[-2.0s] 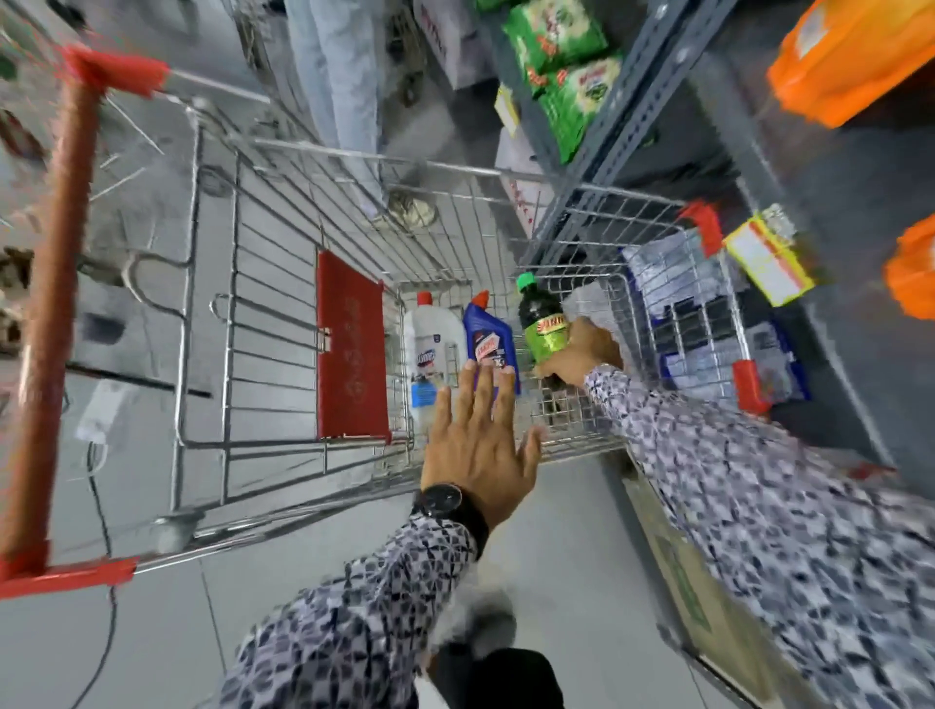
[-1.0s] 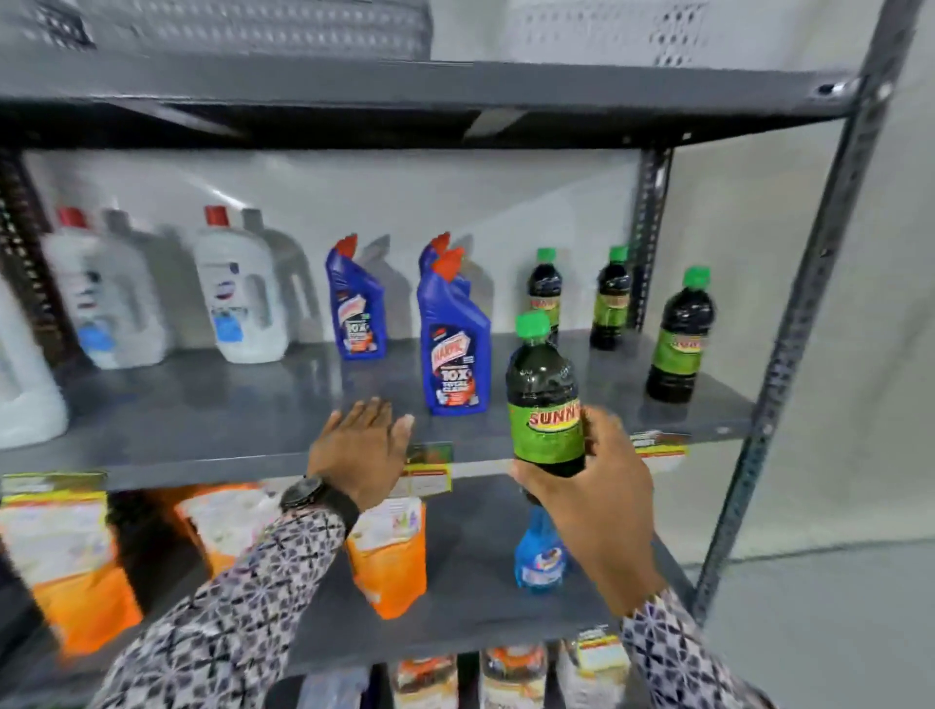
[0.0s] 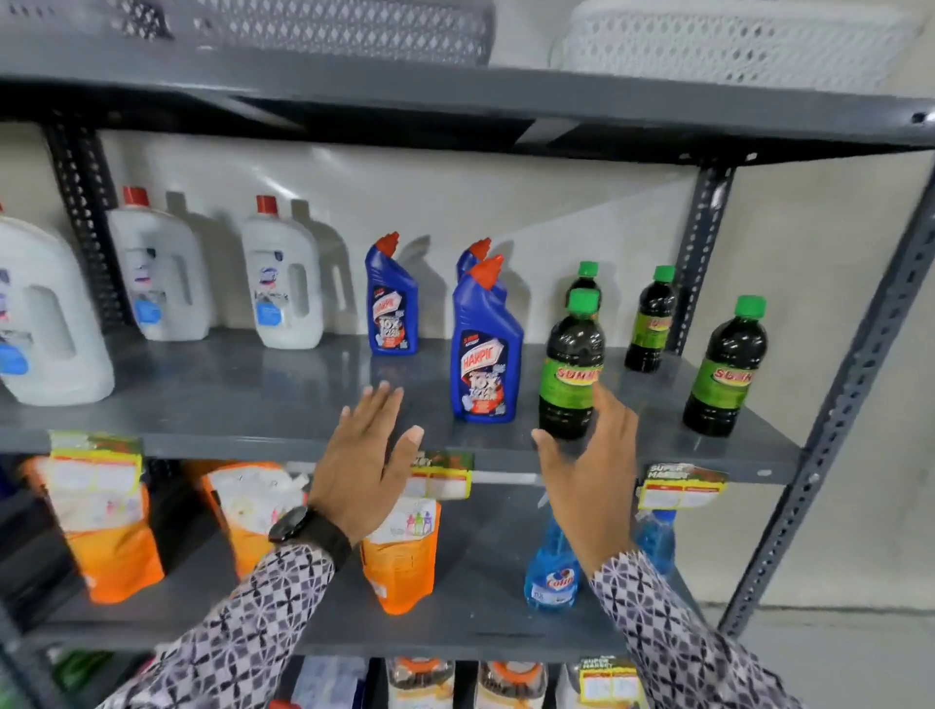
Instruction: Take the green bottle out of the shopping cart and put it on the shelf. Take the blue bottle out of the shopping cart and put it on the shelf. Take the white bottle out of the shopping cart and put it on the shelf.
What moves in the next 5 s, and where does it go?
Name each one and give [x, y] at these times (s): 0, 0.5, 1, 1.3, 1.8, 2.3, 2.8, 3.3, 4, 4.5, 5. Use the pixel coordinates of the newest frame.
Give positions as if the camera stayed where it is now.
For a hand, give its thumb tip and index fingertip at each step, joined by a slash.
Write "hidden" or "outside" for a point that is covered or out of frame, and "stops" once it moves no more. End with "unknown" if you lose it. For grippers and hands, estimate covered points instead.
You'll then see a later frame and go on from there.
blue Harpic bottle with red cap: outside outside outside outside outside [269, 530] [345, 424] [341, 358] stops
left hand: [415, 429]/[398, 387] outside outside outside outside [197, 644]/[195, 554] [303, 480]/[302, 416] [315, 389]/[312, 350] outside outside outside
right hand: [538, 433]/[594, 388] outside outside outside outside [287, 622]/[283, 553] [369, 477]/[373, 430] [352, 390]/[363, 359] outside outside outside

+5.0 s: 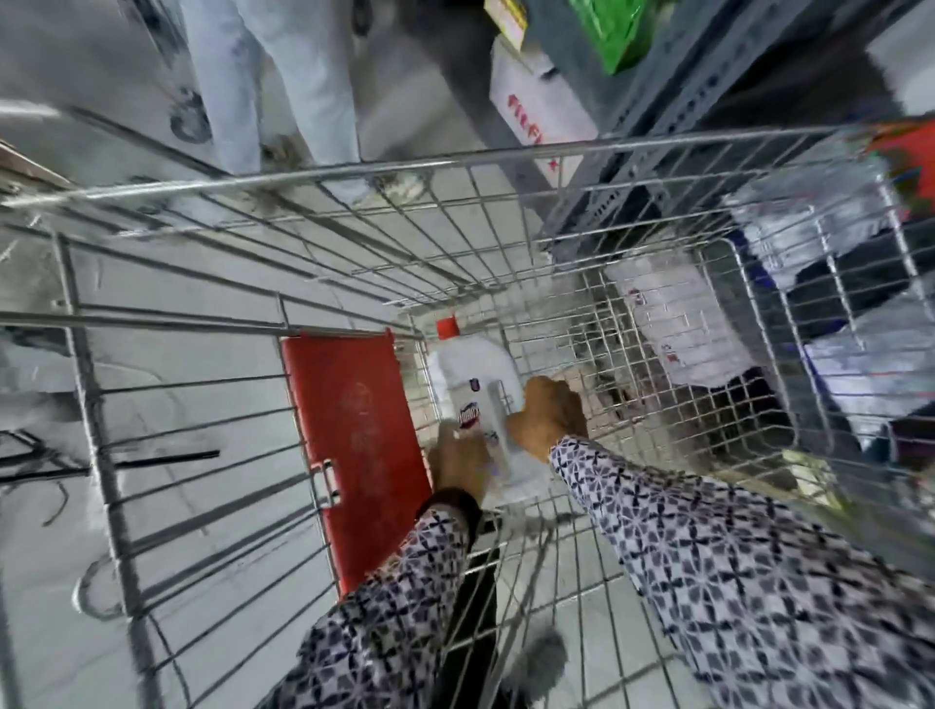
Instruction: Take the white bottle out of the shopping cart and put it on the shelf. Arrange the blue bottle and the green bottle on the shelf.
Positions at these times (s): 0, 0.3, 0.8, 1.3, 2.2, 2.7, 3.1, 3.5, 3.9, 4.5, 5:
white Domex bottle with red cap: [485, 412] [644, 424] hidden hidden hidden hidden hidden hidden hidden hidden hidden
left hand: [479, 434]/[469, 428] [617, 446]/[641, 454] unknown
right hand: [505, 417]/[522, 417] [708, 465]/[723, 474] unknown

